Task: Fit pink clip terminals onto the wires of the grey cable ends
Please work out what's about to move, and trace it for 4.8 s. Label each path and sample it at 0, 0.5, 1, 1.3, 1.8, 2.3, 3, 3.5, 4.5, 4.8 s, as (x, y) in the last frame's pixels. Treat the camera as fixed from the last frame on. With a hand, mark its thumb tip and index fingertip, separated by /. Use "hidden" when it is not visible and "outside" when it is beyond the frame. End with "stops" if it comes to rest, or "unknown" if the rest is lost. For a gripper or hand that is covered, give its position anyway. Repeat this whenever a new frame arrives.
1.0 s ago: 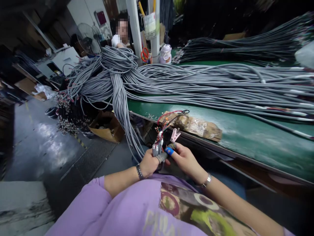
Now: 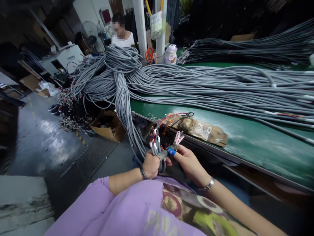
bunch of grey cables: (156, 150) (154, 148) (161, 145) (163, 146) (162, 148) (162, 145) (163, 144) (160, 146) (161, 145) (160, 148)
left hand: (170, 150)/(166, 155) (168, 148)/(165, 151) (176, 148)/(173, 150) (178, 149)/(175, 152) (178, 152)/(174, 156) (176, 149)/(173, 151) (178, 149)/(175, 152) (174, 149)/(171, 152) (175, 148)/(174, 152) (174, 152)/(171, 155)
right hand: (168, 148)/(171, 153) (181, 146)/(176, 150) (185, 134)/(174, 143) (186, 131)/(172, 140) (185, 132)/(176, 137) (181, 134)/(178, 141) (186, 131)/(175, 137) (182, 134)/(176, 138) (185, 133)/(178, 137) (185, 143)/(174, 147)

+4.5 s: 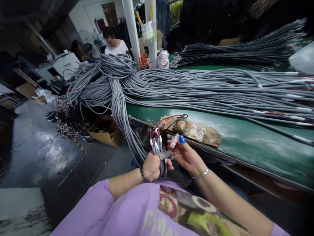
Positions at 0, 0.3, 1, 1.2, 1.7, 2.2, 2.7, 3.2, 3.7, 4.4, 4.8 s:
left hand: (170, 151)/(170, 155) (170, 155)/(168, 158) (171, 158)/(170, 166) (172, 155)/(170, 161) (175, 151)/(173, 158) (170, 151)/(170, 156) (172, 149)/(171, 155) (172, 157)/(171, 164) stops
right hand: (179, 135)/(173, 140) (179, 146)/(170, 150) (173, 153)/(175, 157) (185, 139)/(174, 145) (178, 136)/(170, 144) (177, 137)/(172, 142) (176, 136)/(171, 139) (171, 155)/(174, 158) (174, 154)/(173, 155) (169, 155)/(172, 159) (167, 154)/(170, 159)

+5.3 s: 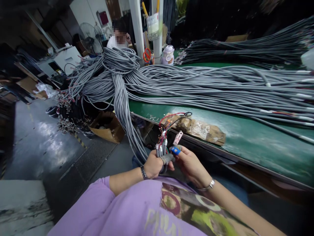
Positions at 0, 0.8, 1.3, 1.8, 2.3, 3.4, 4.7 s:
left hand: (175, 153)/(173, 160) (171, 150)/(168, 156) (171, 150)/(168, 156) (168, 149)/(167, 157) (173, 146)/(172, 152) (173, 152)/(171, 160) (176, 150)/(174, 156)
right hand: (171, 148)/(176, 154) (173, 148)/(175, 153) (176, 146)/(176, 152) (173, 151)/(176, 156) (180, 137)/(178, 143) (172, 151)/(174, 156) (186, 131)/(176, 137)

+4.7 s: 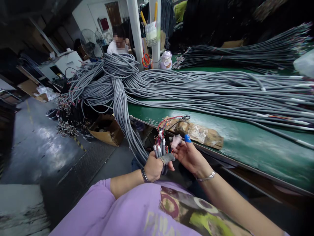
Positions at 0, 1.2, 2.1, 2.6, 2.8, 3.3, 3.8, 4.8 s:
bunch of grey cables: (160, 151) (158, 149) (159, 159) (145, 156) (136, 149) (153, 154) (154, 155) (156, 156)
left hand: (174, 154)/(173, 160) (172, 151)/(171, 158) (174, 169)/(172, 161) (159, 157)/(162, 156) (147, 147)/(152, 151) (168, 159)/(169, 157) (170, 158)/(165, 163) (169, 159)/(164, 161)
right hand: (184, 135)/(175, 141) (185, 136)/(174, 141) (167, 165)/(167, 162) (169, 163)/(167, 161) (170, 166)/(169, 165) (163, 172)/(161, 173) (171, 159)/(168, 158) (165, 156)/(167, 157)

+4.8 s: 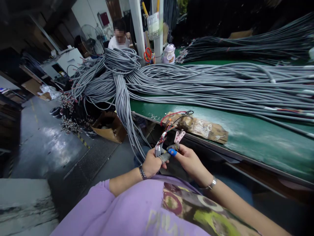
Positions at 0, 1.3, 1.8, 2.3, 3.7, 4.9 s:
bunch of grey cables: (159, 151) (157, 151) (156, 150) (153, 146) (164, 145) (161, 148)
left hand: (172, 154)/(167, 156) (170, 151)/(167, 157) (169, 150)/(166, 157) (165, 147)/(163, 153) (177, 154)/(172, 156) (176, 151)/(173, 156)
right hand: (168, 150)/(169, 152) (170, 149)/(171, 153) (170, 151)/(171, 153) (173, 155)/(175, 158) (186, 129)/(177, 136) (186, 129)/(174, 136)

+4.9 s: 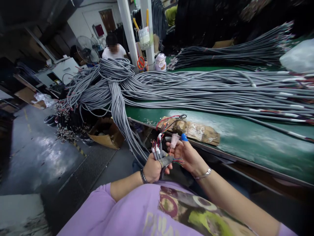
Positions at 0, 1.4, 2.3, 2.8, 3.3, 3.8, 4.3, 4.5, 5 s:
left hand: (172, 156)/(170, 161) (176, 161)/(170, 164) (167, 153)/(165, 160) (169, 149)/(167, 157) (170, 152)/(168, 158) (172, 159)/(169, 163) (170, 157)/(167, 159) (174, 161)/(170, 164) (171, 154)/(170, 159)
right hand: (180, 134)/(170, 141) (174, 148)/(178, 152) (168, 151)/(169, 154) (177, 135)/(172, 141) (181, 135)/(173, 143) (168, 155)/(169, 157) (173, 157)/(172, 157) (170, 156)/(172, 160) (182, 138)/(173, 145)

